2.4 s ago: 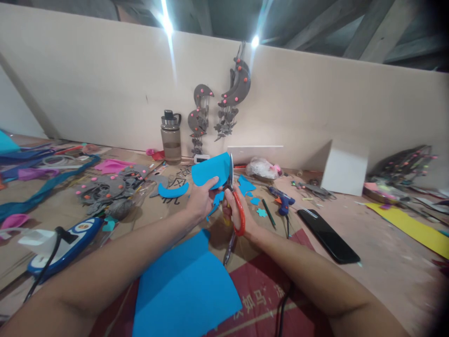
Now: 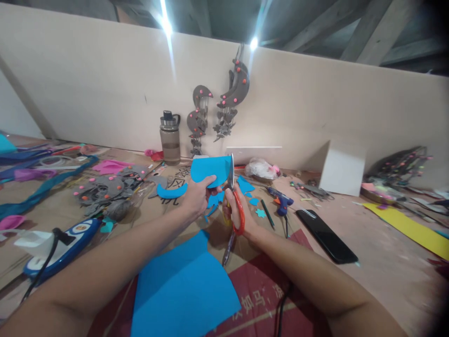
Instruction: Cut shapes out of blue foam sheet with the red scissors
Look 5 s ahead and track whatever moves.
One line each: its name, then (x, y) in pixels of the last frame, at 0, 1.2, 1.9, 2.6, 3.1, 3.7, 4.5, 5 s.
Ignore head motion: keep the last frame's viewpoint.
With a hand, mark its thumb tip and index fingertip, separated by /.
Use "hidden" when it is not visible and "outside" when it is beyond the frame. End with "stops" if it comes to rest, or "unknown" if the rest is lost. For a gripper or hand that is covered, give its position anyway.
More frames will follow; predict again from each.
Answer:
red-handled scissors: (232, 185) (233, 185) (233, 184) (232, 184) (232, 185) (229, 187) (222, 190) (220, 189)
small blue foam piece: (210, 169) (211, 170) (211, 169) (210, 168) (210, 162) (207, 158) (204, 154) (204, 152)
left hand: (220, 175)/(211, 177) (221, 176)/(212, 177) (221, 176)/(213, 178) (219, 174)/(211, 178) (214, 169)/(205, 171) (209, 164)/(202, 166) (208, 161)/(204, 164) (207, 158)/(203, 162)
right hand: (225, 188)/(225, 194) (225, 188)/(226, 195) (225, 187)/(228, 195) (225, 187)/(229, 196) (225, 186)/(227, 194) (221, 189)/(225, 196) (212, 196)/(220, 202) (213, 195)/(219, 202)

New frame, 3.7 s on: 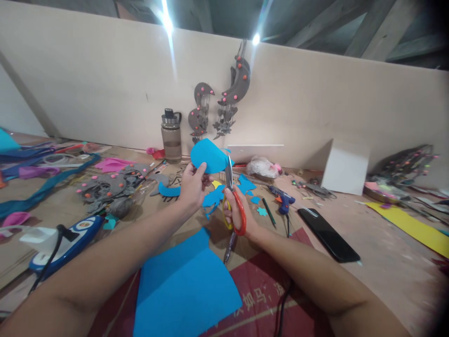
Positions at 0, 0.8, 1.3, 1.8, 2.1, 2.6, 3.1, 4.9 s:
right hand: (223, 187)/(227, 195) (214, 195)/(222, 200) (215, 193)/(220, 200) (217, 192)/(220, 200) (217, 192)/(221, 200) (218, 192)/(220, 201) (219, 192)/(221, 199) (218, 192)/(223, 199)

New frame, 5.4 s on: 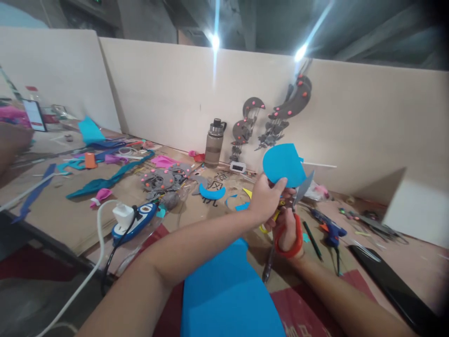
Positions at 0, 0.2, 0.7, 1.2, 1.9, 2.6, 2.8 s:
red-handled scissors: (293, 203) (290, 203) (281, 204) (280, 202) (277, 202) stops
small blue foam piece: (283, 165) (273, 169) (270, 167) (266, 167) (262, 169) stops
left hand: (288, 177)/(282, 179) (278, 182)/(275, 182) (279, 180)/(269, 179) (279, 181)/(268, 178) (273, 182)/(263, 181) stops

